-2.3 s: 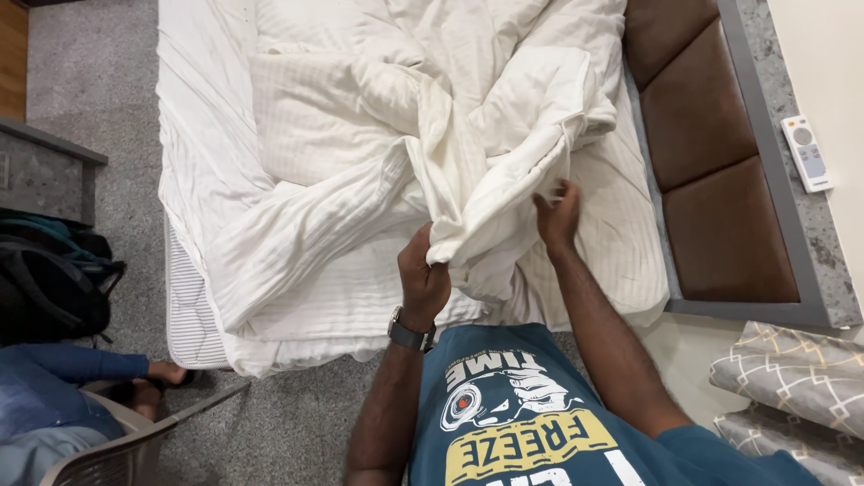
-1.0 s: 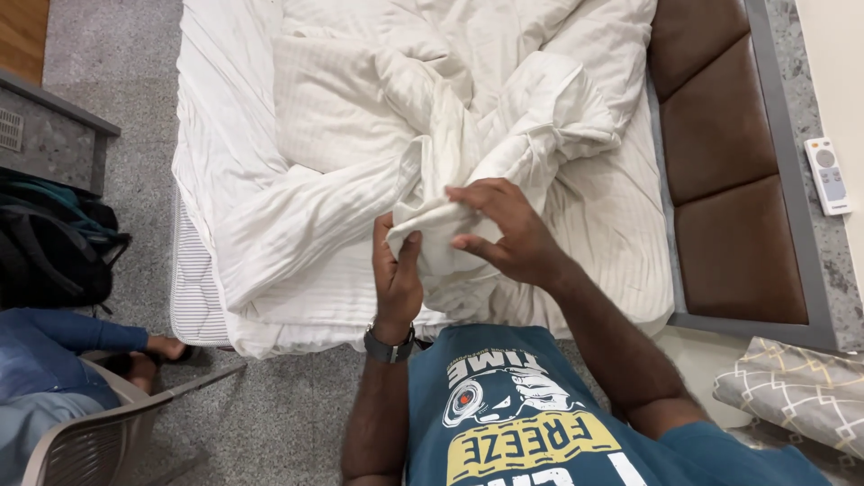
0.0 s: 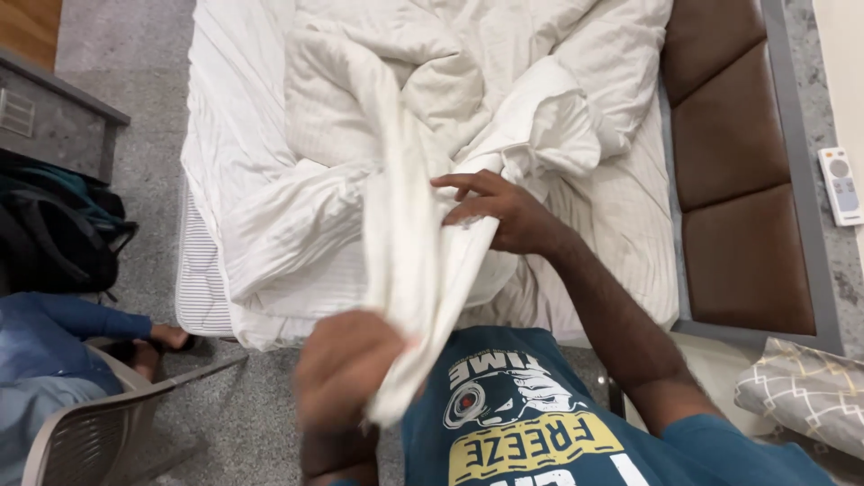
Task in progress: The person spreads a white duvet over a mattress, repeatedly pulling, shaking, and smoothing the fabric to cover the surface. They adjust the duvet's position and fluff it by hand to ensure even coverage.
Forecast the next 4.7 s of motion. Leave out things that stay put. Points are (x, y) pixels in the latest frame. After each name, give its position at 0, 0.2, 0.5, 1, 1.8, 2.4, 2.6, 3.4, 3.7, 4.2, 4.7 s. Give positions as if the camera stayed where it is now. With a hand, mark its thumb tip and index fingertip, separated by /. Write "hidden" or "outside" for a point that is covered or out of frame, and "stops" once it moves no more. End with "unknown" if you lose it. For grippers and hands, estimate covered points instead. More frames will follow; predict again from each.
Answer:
white duvet: (445, 142) (423, 168) (422, 149) (413, 155) (435, 175) (432, 171) (437, 167) (450, 152) (448, 147) (457, 158) (467, 174)
left hand: (409, 375)/(402, 356) (316, 449)/(310, 436) (286, 297)/(275, 279) (373, 453)/(350, 466) (238, 460)/(227, 415) (132, 299)/(128, 306) (279, 266)/(217, 265) (379, 263)/(375, 258) (373, 282)/(369, 283) (316, 309)/(306, 308) (221, 323)/(210, 320)
right hand: (459, 236)/(448, 223) (449, 212)/(433, 195) (385, 262)/(360, 237) (359, 266)/(295, 220) (541, 89)/(550, 72) (435, 298)/(429, 279) (410, 270)/(414, 260) (481, 231)/(480, 209) (510, 198)/(518, 177) (633, 72)/(655, 84) (686, 136)/(709, 111)

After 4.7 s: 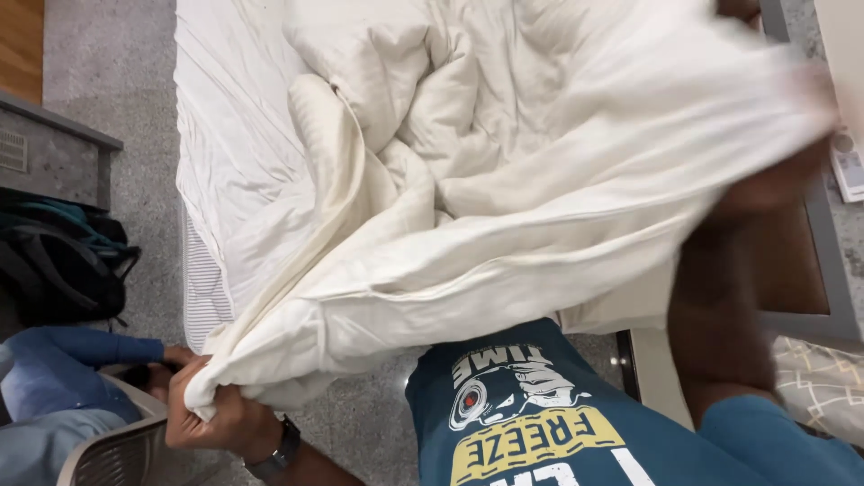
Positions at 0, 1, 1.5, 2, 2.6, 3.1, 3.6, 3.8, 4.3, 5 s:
white duvet: (473, 189) (413, 173) (402, 178) (489, 171) (458, 192) (444, 194) (447, 195) (449, 191) (439, 181) (461, 177)
left hand: (229, 354)/(217, 353) (323, 342)/(316, 350) (342, 344)/(339, 348) (385, 289)/(377, 276) (301, 270)/(285, 255) (290, 277)/(304, 255) (300, 275)/(309, 254) (290, 254)/(275, 242) (405, 251)/(397, 213) (381, 229)/(374, 220)
right hand: (718, 133)/(745, 103) (372, 236)/(344, 217) (421, 89)/(419, 62) (666, 112)/(753, 99) (501, 243)/(500, 228) (436, 282)/(448, 259) (429, 287)/(430, 272) (440, 264)/(444, 261) (409, 237)/(408, 231) (503, 277)/(509, 254)

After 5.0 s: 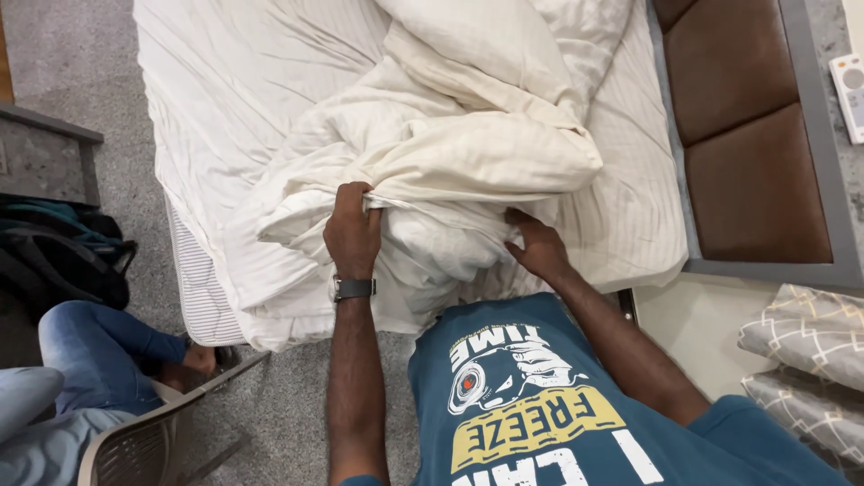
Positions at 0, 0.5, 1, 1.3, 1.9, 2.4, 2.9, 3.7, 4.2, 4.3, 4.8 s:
white duvet: (452, 142) (447, 141) (444, 147) (447, 147) (445, 139) (414, 136) (425, 135) (412, 138) (422, 143) (424, 144) (435, 154)
left hand: (376, 199)/(369, 190) (370, 201)/(362, 197) (366, 204)/(357, 197) (367, 205)/(359, 199) (341, 207)/(332, 200) (409, 273)/(378, 251) (364, 265)/(363, 250) (398, 300)/(405, 308) (380, 287)/(374, 287) (361, 272)/(349, 262) (311, 221)/(298, 232)
right hand: (503, 241)/(507, 218) (523, 246)/(512, 222) (524, 244)/(524, 224) (512, 261)/(507, 227) (530, 197)/(528, 193) (396, 281)/(391, 276) (458, 197)/(453, 194) (439, 185)/(447, 123) (490, 121)/(480, 109) (512, 118)/(511, 111) (544, 77)/(582, 62)

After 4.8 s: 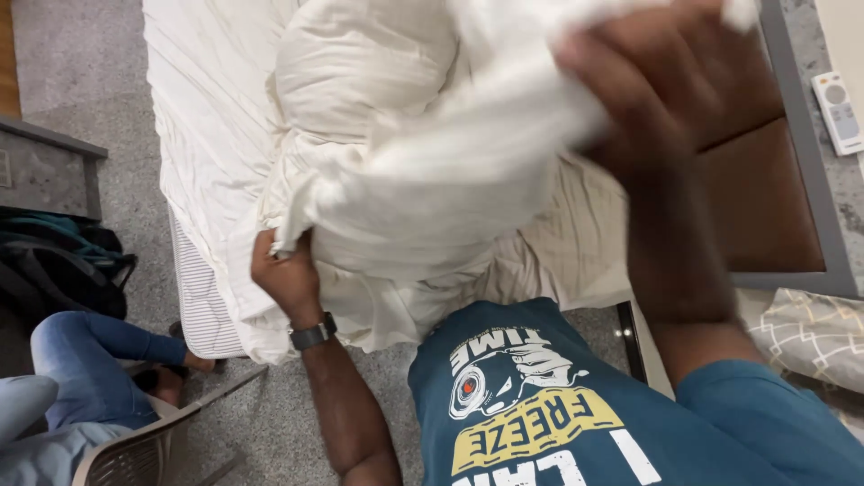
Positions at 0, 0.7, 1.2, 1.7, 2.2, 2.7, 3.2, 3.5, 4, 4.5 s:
white duvet: (425, 155) (402, 148) (401, 146) (410, 142) (425, 124) (434, 122) (431, 126) (425, 127) (428, 124) (409, 128)
left hand: (306, 222)/(293, 234) (277, 255)/(249, 261) (297, 260)/(296, 240) (297, 255)/(275, 244) (410, 218)/(379, 182) (403, 209)/(387, 204) (395, 206)/(379, 207) (360, 197)/(342, 196) (412, 208)/(400, 175) (416, 206)/(412, 214)
right hand: (526, 79)/(560, 63) (477, 142)/(477, 93) (472, 103)/(468, 95) (468, 105)/(472, 98) (398, 223)/(389, 187) (483, 171)/(483, 174) (572, 121)/(579, 112) (609, 49)/(624, 37) (440, 217)/(426, 230) (472, 207)/(457, 206)

